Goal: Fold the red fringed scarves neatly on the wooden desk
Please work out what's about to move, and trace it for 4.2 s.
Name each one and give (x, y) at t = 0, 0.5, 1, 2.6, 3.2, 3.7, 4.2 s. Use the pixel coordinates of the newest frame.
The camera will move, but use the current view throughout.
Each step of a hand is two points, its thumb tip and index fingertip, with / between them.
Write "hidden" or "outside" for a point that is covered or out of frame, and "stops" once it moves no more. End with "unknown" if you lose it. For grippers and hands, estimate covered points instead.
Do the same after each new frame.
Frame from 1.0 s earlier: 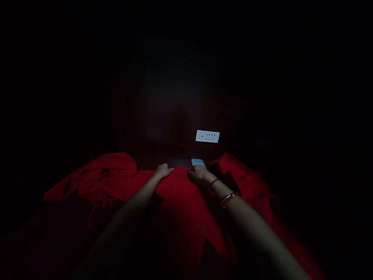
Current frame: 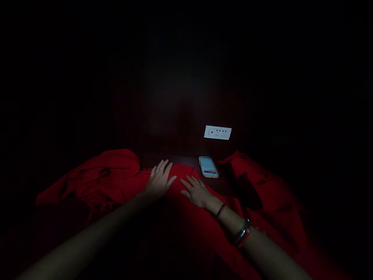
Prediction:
red fringed scarf: (178, 208) (181, 220) (180, 224) (180, 223) (180, 223) (181, 226) (178, 231)
red fringed scarf: (265, 196) (265, 196) (265, 196) hidden (282, 216) (284, 219) (287, 220)
left hand: (174, 178)/(173, 166) (178, 201)/(177, 186) (183, 204)/(180, 191) unknown
right hand: (182, 187)/(182, 177) (183, 200)/(185, 186) (194, 210)/(197, 194) unknown

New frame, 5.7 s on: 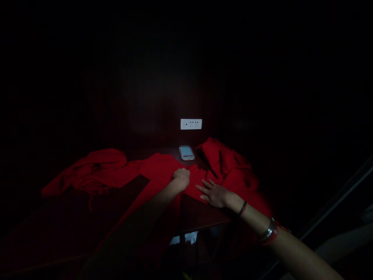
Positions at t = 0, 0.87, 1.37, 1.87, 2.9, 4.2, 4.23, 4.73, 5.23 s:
red fringed scarf: (159, 191) (157, 196) (161, 196) (168, 196) (168, 196) (187, 198) stops
red fringed scarf: (98, 172) (98, 172) (98, 172) (98, 172) (98, 172) (86, 171) (79, 171) (88, 176) (97, 181)
red fringed scarf: (232, 173) (232, 176) (231, 174) (226, 168) (230, 175) stops
left hand: (188, 179)/(187, 177) (171, 159)/(171, 157) (175, 158)/(174, 155) (182, 162)/(185, 160) (147, 185)/(149, 184) (40, 137)/(34, 136) (37, 135)/(34, 136) unknown
right hand: (201, 197)/(197, 188) (179, 191)/(177, 182) (189, 191)/(188, 183) (200, 185)/(198, 182) (184, 169)/(185, 157) (199, 166)/(198, 157) (199, 167)/(198, 158) (196, 177)/(194, 166) (186, 175)/(186, 167)

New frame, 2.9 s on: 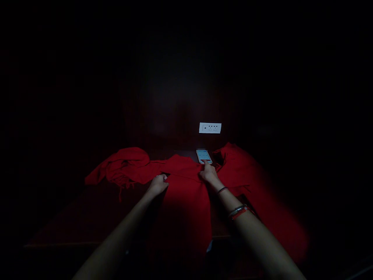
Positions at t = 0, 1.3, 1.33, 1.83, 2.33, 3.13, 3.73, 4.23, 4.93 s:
red fringed scarf: (185, 198) (203, 203) (203, 203) (201, 202) (203, 199) (202, 206) (202, 203) (208, 207) (213, 212)
red fringed scarf: (125, 167) (117, 166) (112, 166) (119, 171) (125, 176) (120, 176) (121, 178) stops
left hand: (166, 184)/(167, 184) (89, 135)/(85, 134) (87, 134)/(85, 134) unknown
right hand: (202, 173)/(203, 161) (217, 172)/(217, 162) (217, 173)/(216, 163) (213, 183)/(212, 171) (203, 180)/(204, 171) (194, 203)/(188, 193) (207, 180)/(204, 181) (202, 196)/(196, 184) (204, 202)/(199, 188)

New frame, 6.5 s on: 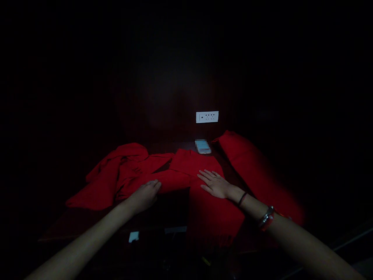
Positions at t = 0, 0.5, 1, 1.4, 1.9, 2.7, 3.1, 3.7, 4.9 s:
red fringed scarf: (213, 199) (213, 199) (213, 199) (213, 199) (217, 195) (222, 199) (219, 195) (220, 197) hidden
red fringed scarf: (121, 176) (121, 173) (115, 154) (123, 168) (127, 168) (126, 169) (126, 169) (127, 169) hidden
left hand: (153, 192)/(160, 188) (117, 177)/(130, 168) (90, 123)/(88, 117) (167, 179)/(173, 174) (174, 184)/(178, 181) (184, 200)/(191, 194) (184, 192)/(196, 189) (180, 184)/(188, 178) unknown

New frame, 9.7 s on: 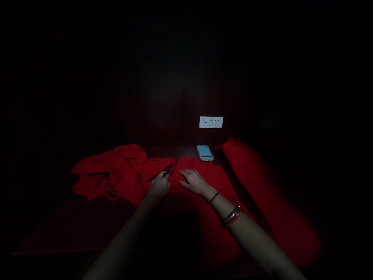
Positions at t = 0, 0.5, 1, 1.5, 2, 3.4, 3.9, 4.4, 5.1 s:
red fringed scarf: (219, 210) (212, 207) (212, 202) (212, 206) hidden (224, 217) (218, 208) stops
left hand: (167, 182)/(169, 173) (159, 178)/(165, 177) (182, 183)/(189, 177) (160, 174)/(162, 173) (177, 181)/(175, 173) (186, 181)/(185, 169) (102, 181)/(83, 175) (114, 155)/(118, 152) (146, 184)/(149, 180)
right hand: (178, 183)/(177, 172) (171, 170)/(174, 174) (201, 151)/(198, 151) (176, 173)/(175, 167) unknown

